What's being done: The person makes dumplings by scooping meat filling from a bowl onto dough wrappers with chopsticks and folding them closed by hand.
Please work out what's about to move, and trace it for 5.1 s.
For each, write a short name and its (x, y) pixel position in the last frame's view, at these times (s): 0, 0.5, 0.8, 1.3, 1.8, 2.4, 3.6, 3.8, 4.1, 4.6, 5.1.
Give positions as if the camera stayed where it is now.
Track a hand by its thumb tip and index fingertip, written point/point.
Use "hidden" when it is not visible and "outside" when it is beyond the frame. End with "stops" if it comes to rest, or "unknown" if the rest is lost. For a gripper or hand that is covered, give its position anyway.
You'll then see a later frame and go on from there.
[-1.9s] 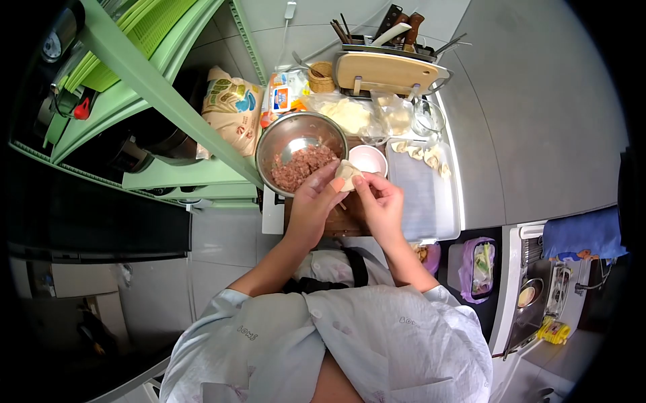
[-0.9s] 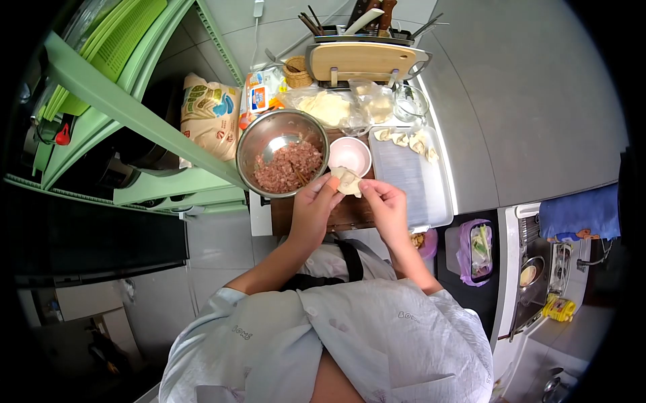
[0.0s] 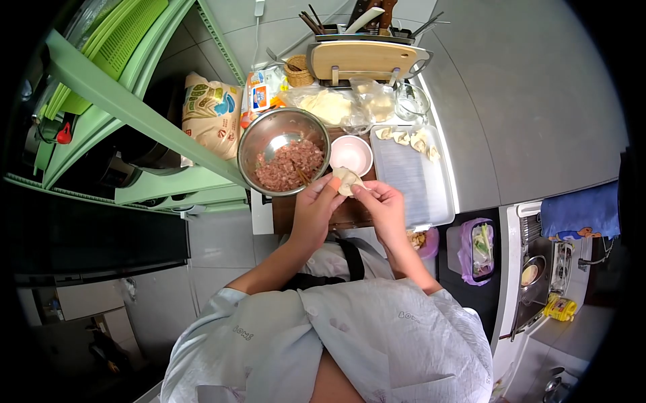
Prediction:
folded dumpling: (347, 180) (384, 170) (402, 156) stops
dumpling wrapper / dumpling: hidden hidden hidden hidden hidden (299, 100) (225, 177) (223, 181) stops
pair of wooden chopsticks: (304, 178) (304, 178) (304, 178) (304, 178) (304, 178) (304, 178) (305, 155) (295, 154) (286, 153) (293, 144) (320, 144)
left hand: (334, 182)/(343, 173) (330, 177)/(337, 169) (317, 173)/(327, 164) (244, 178)/(254, 173) (228, 166)/(236, 167) (241, 138)/(267, 140) (212, 169)/(228, 159) (210, 172)/(227, 162) stops
right hand: (358, 189)/(355, 187) (395, 174)/(396, 177) (417, 153)/(419, 156) (364, 128)/(361, 125) (331, 114)/(341, 112) (292, 106)/(296, 101) (327, 138)/(314, 156) (315, 140)/(302, 154) (298, 138)/(294, 152) (318, 126)/(302, 141) (362, 132)/(342, 139)

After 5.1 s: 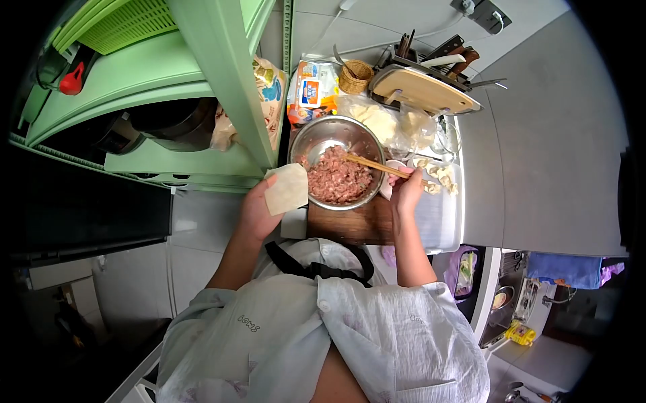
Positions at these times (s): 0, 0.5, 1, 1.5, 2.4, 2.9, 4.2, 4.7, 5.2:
dumpling wrapper / dumpling: (287, 188) (308, 189) (327, 173) (317, 168) (323, 172) (326, 175) (315, 175) (328, 186) (325, 181)
pair of wooden chopsticks: (381, 167) (395, 181) (392, 192) (392, 197) (390, 203) (387, 197) (410, 182) (404, 198) (389, 208)
left hand: (272, 176)/(289, 169) (295, 175)/(311, 172) (316, 157)/(336, 151) (304, 152)/(325, 145) (310, 153)/(334, 147) (308, 157)/(331, 149) (297, 158)/(320, 147) (316, 167)/(342, 164) (310, 163)/(336, 156)
right hand: (421, 168)/(403, 169) (435, 186)/(418, 186) (439, 187)/(413, 195) (456, 196)/(422, 205) (458, 220)/(422, 219) (442, 190)/(426, 197) (478, 192)/(448, 196) (475, 184)/(448, 203) (455, 208)/(427, 218)

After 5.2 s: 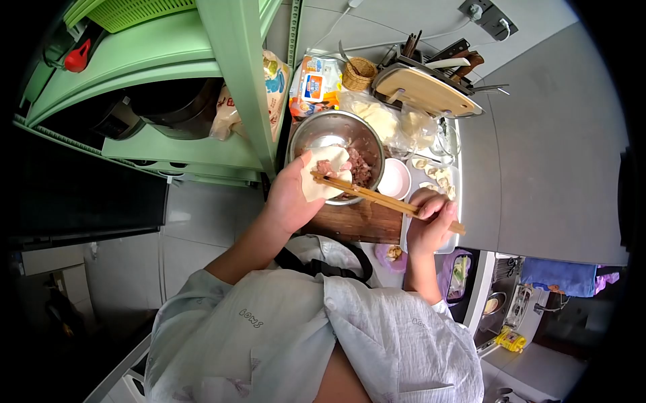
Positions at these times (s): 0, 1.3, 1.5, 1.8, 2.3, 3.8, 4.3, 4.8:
dumpling wrapper / dumpling: (325, 172) (330, 169) (329, 170) (328, 169) (324, 166) (340, 189) (336, 181) (342, 176)
left hand: (311, 154)/(337, 148) (314, 149)/(337, 144) (314, 151)/(338, 146) (312, 150)/(337, 146) (310, 148)/(333, 142) (330, 161)/(356, 163) (322, 154)/(347, 153) (327, 149)/(355, 151)
right hand: (455, 205)/(426, 214) (463, 225)/(435, 230) (452, 223)/(425, 227) (458, 219)/(430, 228) (453, 210)/(427, 217) (361, 219)/(380, 192) (389, 185)/(399, 185) (381, 197)/(395, 187)

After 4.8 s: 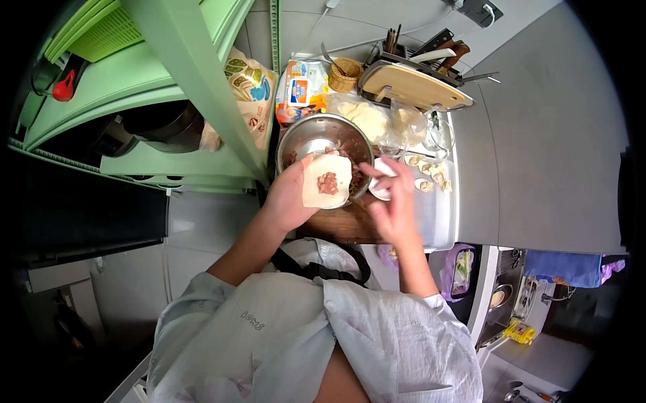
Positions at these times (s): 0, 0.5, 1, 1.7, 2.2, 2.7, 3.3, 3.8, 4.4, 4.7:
dumpling wrapper / dumpling: (326, 181) (316, 176) (322, 180) (321, 179) (312, 183) (310, 182) (313, 181) (298, 176) (297, 181) (304, 181)
left hand: (308, 155)/(337, 154) (294, 154)/(322, 146) (299, 156)/(328, 149) (298, 154)/(330, 148) (290, 156)/(323, 148) (288, 156)/(320, 147) (289, 156)/(321, 145) (273, 154)/(303, 142) (273, 159)/(304, 148) (281, 157)/(313, 146)
right hand: (365, 200)/(380, 189) (376, 182)/(384, 178) (392, 191)/(398, 188) (358, 215)/(366, 210) (374, 195)/(378, 192) (404, 179)/(400, 181) (353, 221)/(349, 211) (352, 188)/(354, 187) (384, 185)/(387, 181) (388, 179)/(390, 178)

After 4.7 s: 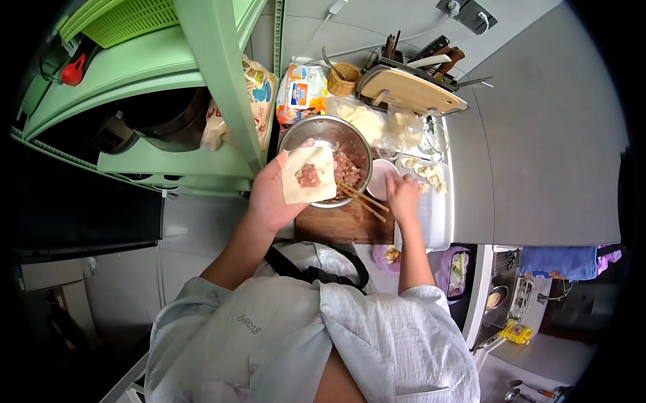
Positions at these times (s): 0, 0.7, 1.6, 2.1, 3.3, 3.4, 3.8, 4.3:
dumpling wrapper / dumpling: (308, 175) (319, 177) (387, 218) (423, 246) (450, 242) (448, 241) (455, 236) (456, 229)
left hand: (287, 151)/(317, 142) (299, 149)/(332, 143) (382, 187)/(406, 198) (435, 230)/(433, 224) (447, 237)/(448, 230) (448, 235)/(448, 230) (454, 230)/(452, 222) (452, 236)/(448, 228)
right hand: (386, 179)/(388, 178) (355, 204)/(353, 190) (409, 223)/(413, 214) (432, 236)/(433, 228) (455, 244)/(457, 240) (455, 242)/(457, 238) (464, 240)/(464, 234) (458, 232)/(457, 228)

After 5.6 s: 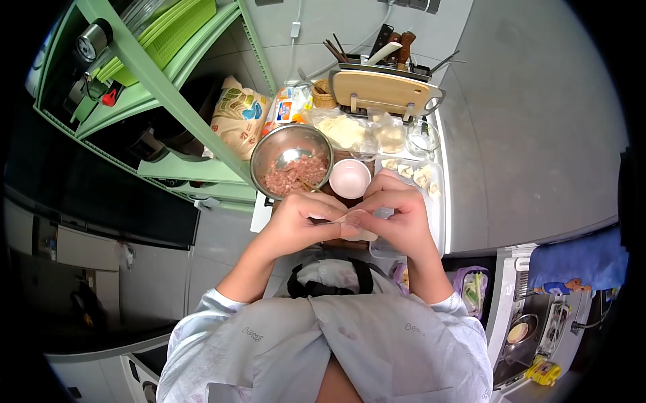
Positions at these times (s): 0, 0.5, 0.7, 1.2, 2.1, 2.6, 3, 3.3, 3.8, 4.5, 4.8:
dumpling wrapper / dumpling: (355, 226) (346, 204) (344, 190) (345, 183) (339, 179) (341, 189) (347, 193) (375, 215) (423, 194) hidden hidden
left hand: (346, 237)/(351, 221) (340, 207)/(344, 198) (336, 213)/(338, 202) (324, 188)/(325, 176) (332, 189)/(334, 182) (332, 184)/(339, 171) (337, 187)/(344, 177) (361, 215)/(359, 200) (353, 226)/(359, 220) (280, 209)/(272, 230) (246, 186)/(242, 203)
right hand: (356, 216)/(354, 209) (368, 215)/(368, 205) (372, 205)/(371, 192) (370, 184)/(371, 171) (349, 184)/(345, 176) (356, 190)/(351, 186) (358, 197)/(355, 195) (385, 217)/(385, 216) (428, 200)/(428, 205) (346, 130)/(353, 127) (348, 132)/(353, 132)

